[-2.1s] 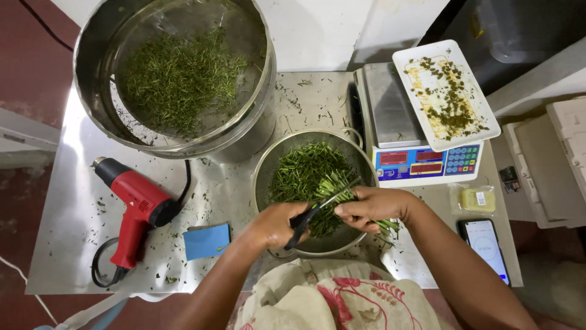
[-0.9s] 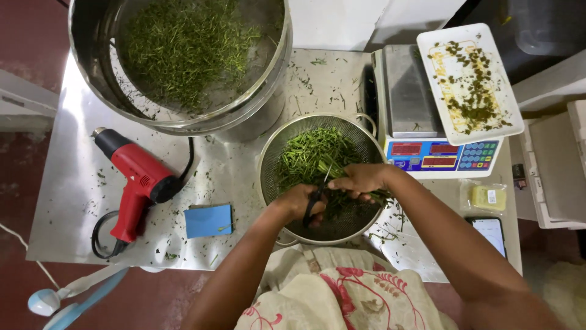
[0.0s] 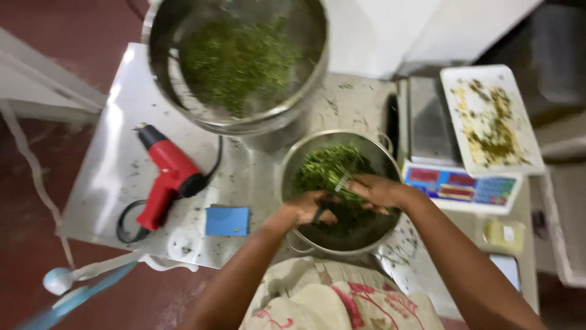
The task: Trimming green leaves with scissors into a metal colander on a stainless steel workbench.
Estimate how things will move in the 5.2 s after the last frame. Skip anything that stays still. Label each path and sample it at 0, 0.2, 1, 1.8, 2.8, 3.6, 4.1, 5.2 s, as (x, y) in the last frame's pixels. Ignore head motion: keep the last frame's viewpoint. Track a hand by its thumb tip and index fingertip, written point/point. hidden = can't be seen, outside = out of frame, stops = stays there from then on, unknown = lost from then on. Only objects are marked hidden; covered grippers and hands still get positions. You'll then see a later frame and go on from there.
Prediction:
black-handled scissors: (328, 199) (334, 204) (331, 196) (318, 204) (327, 207) (306, 204) (298, 199) (298, 203)
bunch of green stems: (353, 186) (351, 193) (355, 188) (346, 190) (353, 202) (341, 205) (384, 192) (380, 219)
left hand: (340, 220)/(340, 202) (340, 220)/(339, 208) (335, 211)/(334, 200) (330, 221)/(334, 217) (335, 221)/(339, 216) (322, 219)/(326, 221) (318, 217)/(322, 211) (299, 229)/(301, 200)
right hand: (350, 182)/(347, 188) (348, 190)/(350, 196) (363, 196)/(348, 187) (343, 187)/(343, 200) (348, 191)/(352, 210) (338, 209)/(348, 219) (385, 195)/(374, 204) (385, 222)/(374, 209)

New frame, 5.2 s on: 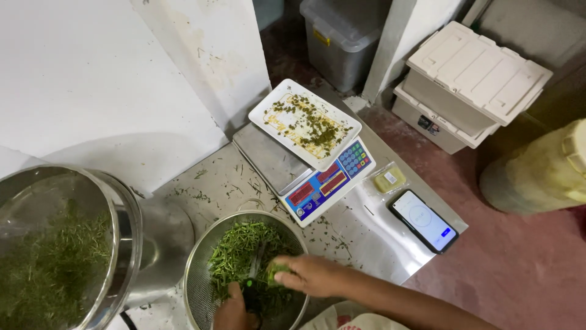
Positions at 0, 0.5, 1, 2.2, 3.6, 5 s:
black-handled scissors: (251, 284) (256, 281) (263, 276) stops
bunch of green stems: (277, 272) (324, 238) (343, 225) hidden (375, 277) hidden
right hand: (277, 276)/(272, 265) (325, 239)/(325, 248) (343, 220)/(339, 229) (343, 225)/(335, 232) (370, 266)/(373, 283) (258, 286)/(247, 280)

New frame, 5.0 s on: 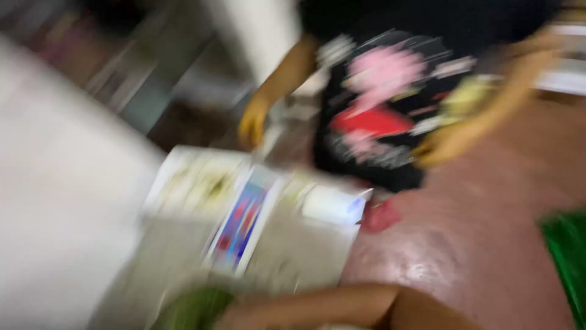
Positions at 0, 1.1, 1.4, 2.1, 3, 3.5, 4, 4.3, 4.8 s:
bunch of green stems: hidden (230, 329) (228, 325) (241, 306) (240, 294) (250, 285) (255, 276) (256, 280) (251, 293)
left hand: (221, 314)/(221, 306) outside outside outside outside outside unknown
right hand: outside outside/(228, 315) outside/(229, 328) (242, 324)/(243, 314) (240, 315)/(249, 303) (250, 306)/(257, 297) (247, 304)/(256, 288) (251, 307)/(256, 286) (249, 314)/(259, 303)

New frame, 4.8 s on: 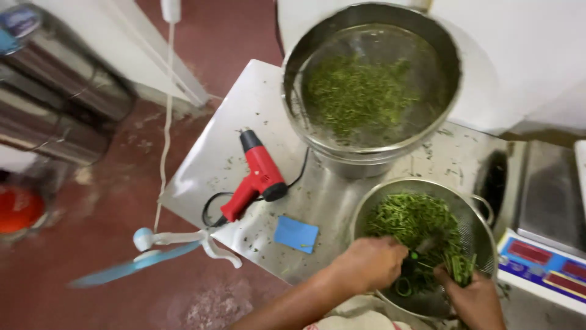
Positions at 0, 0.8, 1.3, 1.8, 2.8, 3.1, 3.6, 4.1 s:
black-handled scissors: (412, 257) (412, 257) (412, 257) (412, 244) (345, 231) (359, 245) (359, 241) (350, 242)
bunch of green stems: (460, 270) (463, 251) (451, 242) (448, 240) (401, 237) (393, 234) (387, 229) (384, 223)
left hand: (396, 262)/(396, 257) (389, 230)/(393, 229) (391, 270)/(394, 268) (398, 270)/(402, 242) (329, 253)/(345, 227) (362, 272)/(359, 240) (367, 266)/(364, 240) (365, 257)/(361, 244)
right hand: (437, 271)/(444, 276) (439, 250)/(446, 251) (432, 244)/(434, 245) (428, 243)/(437, 250) (382, 232)/(381, 234) (375, 229)/(379, 242) (371, 229)/(375, 234) (370, 223)/(376, 231)

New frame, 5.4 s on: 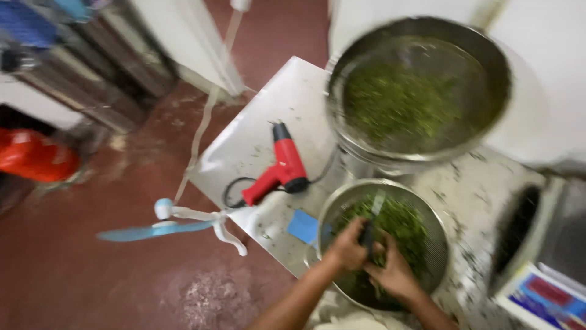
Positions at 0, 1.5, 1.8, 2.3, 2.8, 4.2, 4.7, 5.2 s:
black-handled scissors: (370, 225) (338, 243) (338, 244) (335, 247) (334, 250) (335, 253) (336, 251) (339, 256)
bunch of green stems: (380, 258) (361, 226) (359, 224) (353, 230) (346, 227) (348, 233) stops
left hand: (379, 246)/(369, 226) (348, 271)/(342, 247) (346, 272)/(344, 248) (350, 263)/(345, 256) (347, 264)/(345, 262) (347, 268)/(342, 268) (356, 267)/(346, 269) (351, 276)/(346, 271)
right hand: (362, 264)/(379, 232) (365, 234)/(356, 229) (366, 233)/(354, 223) (352, 237)/(351, 233) (345, 238)/(355, 239) (348, 244)/(358, 241) (348, 257)/(363, 248) (346, 252)/(360, 247)

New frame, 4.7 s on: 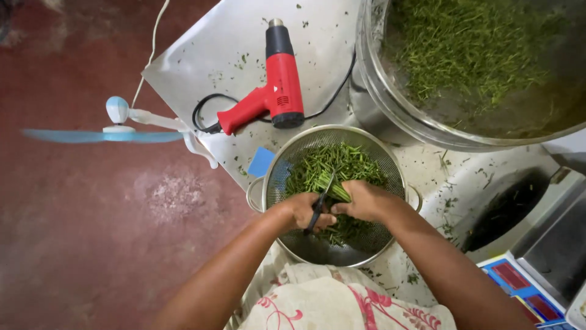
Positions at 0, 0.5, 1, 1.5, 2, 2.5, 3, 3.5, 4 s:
left hand: (337, 224)/(325, 221) (330, 230)/(324, 222) (327, 222)/(321, 218) (328, 225)/(323, 223) (329, 222)/(328, 217) (329, 222)/(323, 220) (328, 224)/(327, 224) (327, 218)/(325, 219) (330, 215)/(326, 216)

